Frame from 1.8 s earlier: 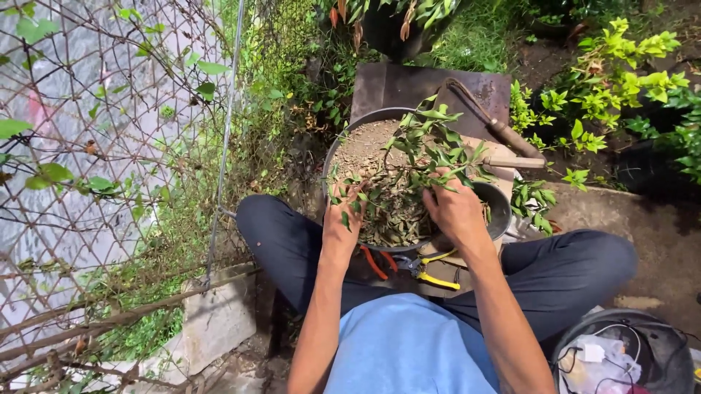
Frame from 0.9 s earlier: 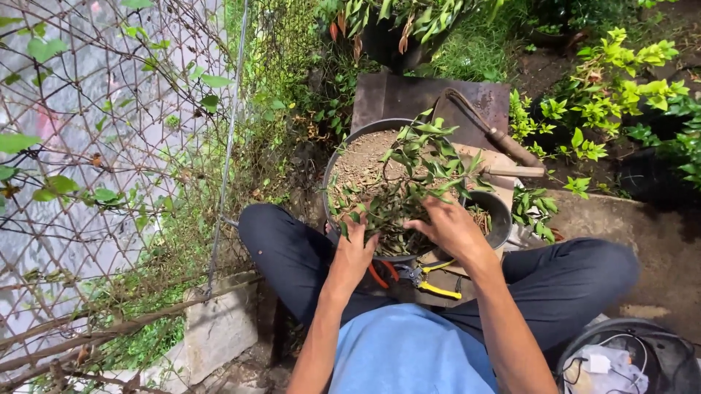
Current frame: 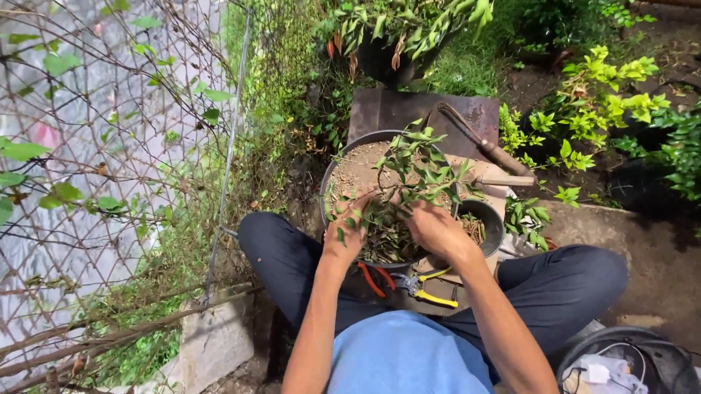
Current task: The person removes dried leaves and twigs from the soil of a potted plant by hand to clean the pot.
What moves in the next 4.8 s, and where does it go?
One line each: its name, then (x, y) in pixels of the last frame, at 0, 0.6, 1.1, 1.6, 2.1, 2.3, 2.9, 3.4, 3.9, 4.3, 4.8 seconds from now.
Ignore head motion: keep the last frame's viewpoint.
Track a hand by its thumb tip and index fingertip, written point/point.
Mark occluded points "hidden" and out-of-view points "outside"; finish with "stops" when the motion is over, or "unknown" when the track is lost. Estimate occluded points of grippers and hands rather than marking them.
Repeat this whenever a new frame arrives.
left hand: (367, 219)/(374, 196) (375, 236)/(372, 209) (376, 243)/(359, 217) (372, 219)/(367, 198) (365, 230)/(368, 217) (372, 234)/(362, 217) (371, 226)/(367, 204) (376, 216)/(384, 198) (389, 251)/(366, 218) (377, 225)/(357, 203) (375, 262)/(367, 222)
right hand: (410, 220)/(413, 217) (399, 229)/(406, 218) (402, 235)/(406, 209) (405, 223)/(418, 209) (414, 221)/(419, 215) (412, 224)/(422, 210) (415, 223)/(415, 210) (398, 234)/(402, 211) (401, 241)/(409, 215) (400, 226)/(411, 224) (421, 240)/(419, 211)

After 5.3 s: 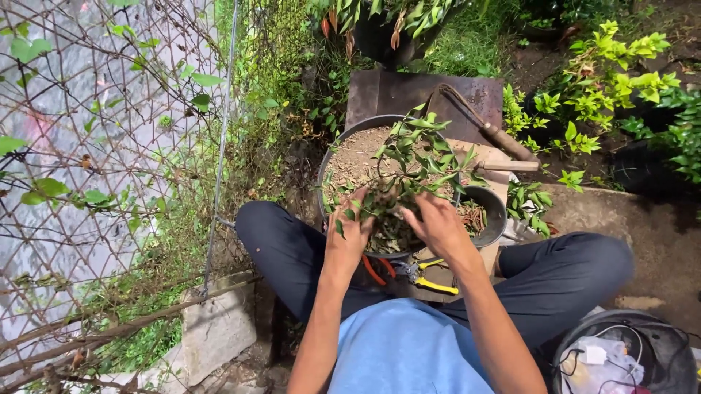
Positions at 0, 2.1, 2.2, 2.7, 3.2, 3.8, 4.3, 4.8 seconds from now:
left hand: (377, 216)/(365, 193) (401, 225)/(374, 213) (393, 242)/(365, 219) (376, 223)/(369, 198) (375, 231)/(363, 204) (364, 222)/(359, 214) (364, 218)/(364, 208) (382, 216)/(373, 206)
right hand: (400, 214)/(414, 203) (399, 221)/(404, 202) (404, 229)/(411, 201) (402, 221)/(409, 215) (398, 224)/(406, 214) (423, 214)/(421, 207) (433, 217)/(420, 208) (410, 215)/(410, 210)

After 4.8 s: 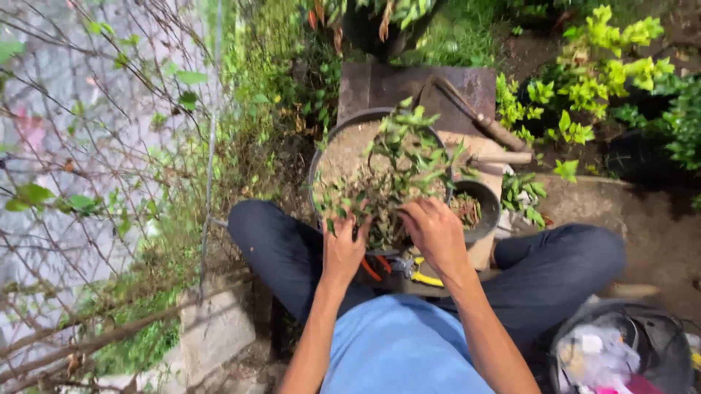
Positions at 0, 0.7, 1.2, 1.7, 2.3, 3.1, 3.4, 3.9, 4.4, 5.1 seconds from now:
left hand: (374, 218)/(363, 209) (378, 230)/(370, 211) (352, 208)/(354, 187) (374, 246)/(353, 222) (362, 223)/(356, 202) (360, 224)/(353, 195) (361, 215)/(350, 187) (353, 217)/(364, 191) (370, 244)/(355, 224) (354, 228)/(350, 192)
right hand: (401, 216)/(401, 211) (458, 209)/(461, 205) (449, 196)/(449, 179) (397, 232)/(404, 205) (397, 220)/(399, 207) (381, 220)/(390, 199) (384, 215)/(394, 206) (399, 207)/(400, 203) (406, 240)/(406, 207) (404, 218)/(405, 195)

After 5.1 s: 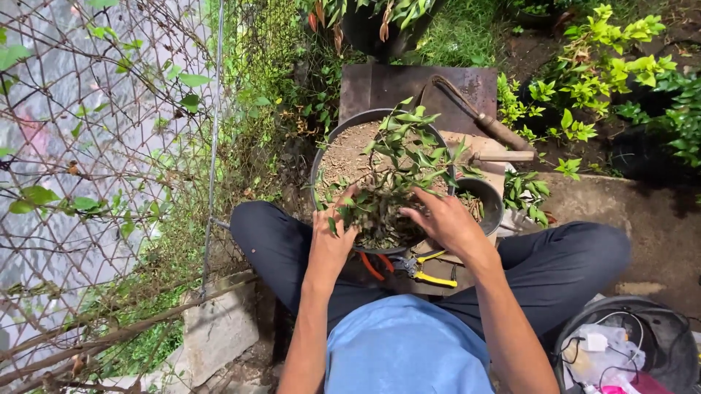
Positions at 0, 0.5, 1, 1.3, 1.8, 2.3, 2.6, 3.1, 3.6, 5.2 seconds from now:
left hand: (357, 223)/(353, 187) (373, 231)/(365, 208) (382, 222)/(370, 195) (355, 223)/(351, 207) (351, 166)/(363, 149) (347, 226)/(355, 207) (374, 232)/(360, 216) (371, 205)/(360, 202) (370, 197)/(365, 197) (363, 210)/(358, 189)
right hand: (408, 214)/(409, 191) (406, 217)/(408, 199) (393, 216)/(397, 204) (402, 210)/(406, 201) (422, 182)/(419, 185) (404, 210)/(412, 197) (397, 233)/(389, 202) (408, 208)/(410, 208) (396, 208)/(401, 207) (385, 221)/(387, 206)

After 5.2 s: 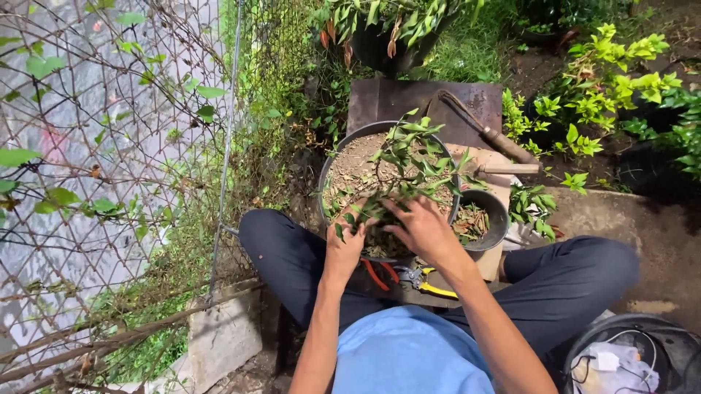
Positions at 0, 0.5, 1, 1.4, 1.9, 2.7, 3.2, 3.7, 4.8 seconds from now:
left hand: (370, 215)/(365, 195) (361, 181)/(355, 167) (365, 229)/(358, 218) (378, 222)/(365, 211) (391, 230)/(375, 197) (380, 240)/(364, 223) (388, 231)/(368, 210) (391, 228)/(375, 196) (365, 217)/(368, 206)
right hand: (391, 226)/(394, 212) (403, 207)/(409, 202) (421, 212)/(425, 196) (389, 220)/(399, 212) (395, 227)/(399, 215) (392, 226)/(403, 219) (416, 215)/(419, 214) (413, 212)/(417, 207) (406, 211)/(413, 196)

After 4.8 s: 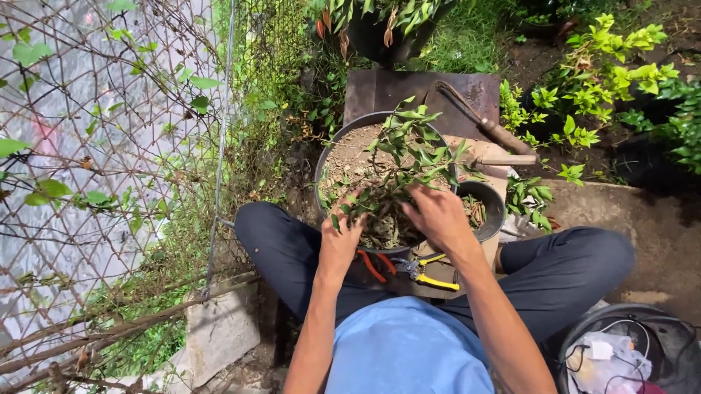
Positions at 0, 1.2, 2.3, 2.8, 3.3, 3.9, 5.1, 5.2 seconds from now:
pile of dried leaves and twigs: (383, 218) (386, 220) (401, 218) (392, 221) (387, 222) stops
left hand: (362, 213)/(365, 202) (382, 234)/(367, 216) (401, 241)/(399, 219) (352, 204)/(361, 179) (370, 186)/(375, 182) (368, 201)/(357, 203) (381, 227)/(352, 196) (385, 229)/(361, 192)
right hand: (404, 208)/(410, 192) (406, 214)/(411, 209) (439, 204)/(440, 197) (462, 193)/(463, 182) (418, 202)/(419, 196) (401, 212)/(408, 199) (403, 208)/(415, 197) (396, 216)/(404, 200)

